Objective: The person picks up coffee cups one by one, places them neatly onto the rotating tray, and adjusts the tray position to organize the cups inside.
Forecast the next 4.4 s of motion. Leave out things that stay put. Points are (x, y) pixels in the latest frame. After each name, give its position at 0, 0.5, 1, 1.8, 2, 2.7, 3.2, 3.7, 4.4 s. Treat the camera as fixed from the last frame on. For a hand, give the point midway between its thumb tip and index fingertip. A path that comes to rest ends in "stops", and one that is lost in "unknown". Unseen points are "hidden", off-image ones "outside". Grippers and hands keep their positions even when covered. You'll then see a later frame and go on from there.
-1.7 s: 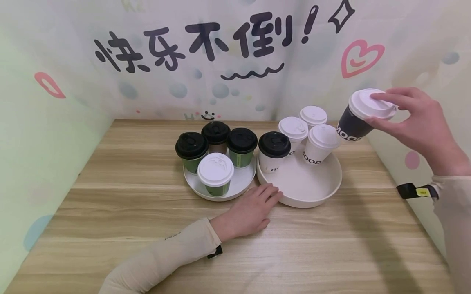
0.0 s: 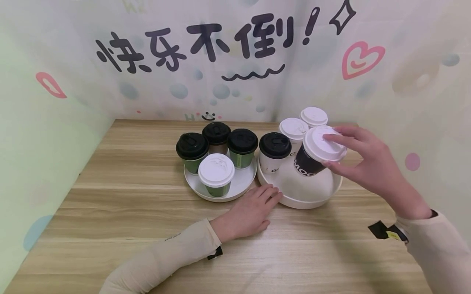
dark cup with white lid: (318, 150) (313, 156) (305, 162) (298, 173) (297, 175) (292, 176) stops
right hand: (325, 154) (320, 158) (311, 164) (303, 175) (302, 176) (297, 177) stops

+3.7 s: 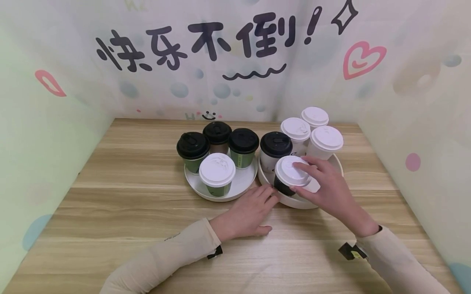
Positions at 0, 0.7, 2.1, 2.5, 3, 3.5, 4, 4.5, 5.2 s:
dark cup with white lid: (291, 176) (290, 176) (289, 174) (283, 170) (278, 165) (276, 161) stops
white cup with black lid: (275, 151) (275, 151) (275, 149) (276, 143) (281, 138) (284, 136) stops
white MOOD cup with white lid: (295, 136) (295, 136) (297, 135) (302, 136) (308, 138) (312, 141) stops
white MOOD cup with white lid: (324, 145) (324, 145) (326, 149) (329, 153) (332, 158) (333, 161) stops
left hand: (274, 213) (273, 213) (283, 223) (290, 226) (284, 215) (283, 210) (280, 208) (279, 208) unknown
right hand: (294, 177) (295, 176) (325, 197) (316, 204) (323, 205) (318, 210) (317, 211) (332, 177) (331, 107)

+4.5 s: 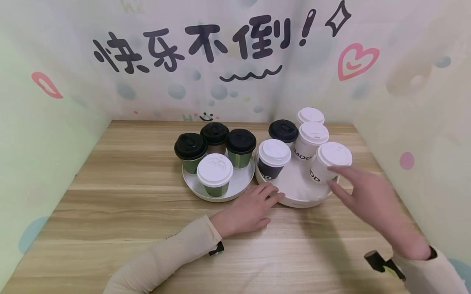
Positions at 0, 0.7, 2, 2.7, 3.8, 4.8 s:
white GOOD cup with white lid: (310, 118) (310, 118) (305, 117) (304, 117) (308, 109) (316, 98)
right hand: (327, 175) (326, 107) (302, 117) (303, 117) (310, 98) (325, 84)

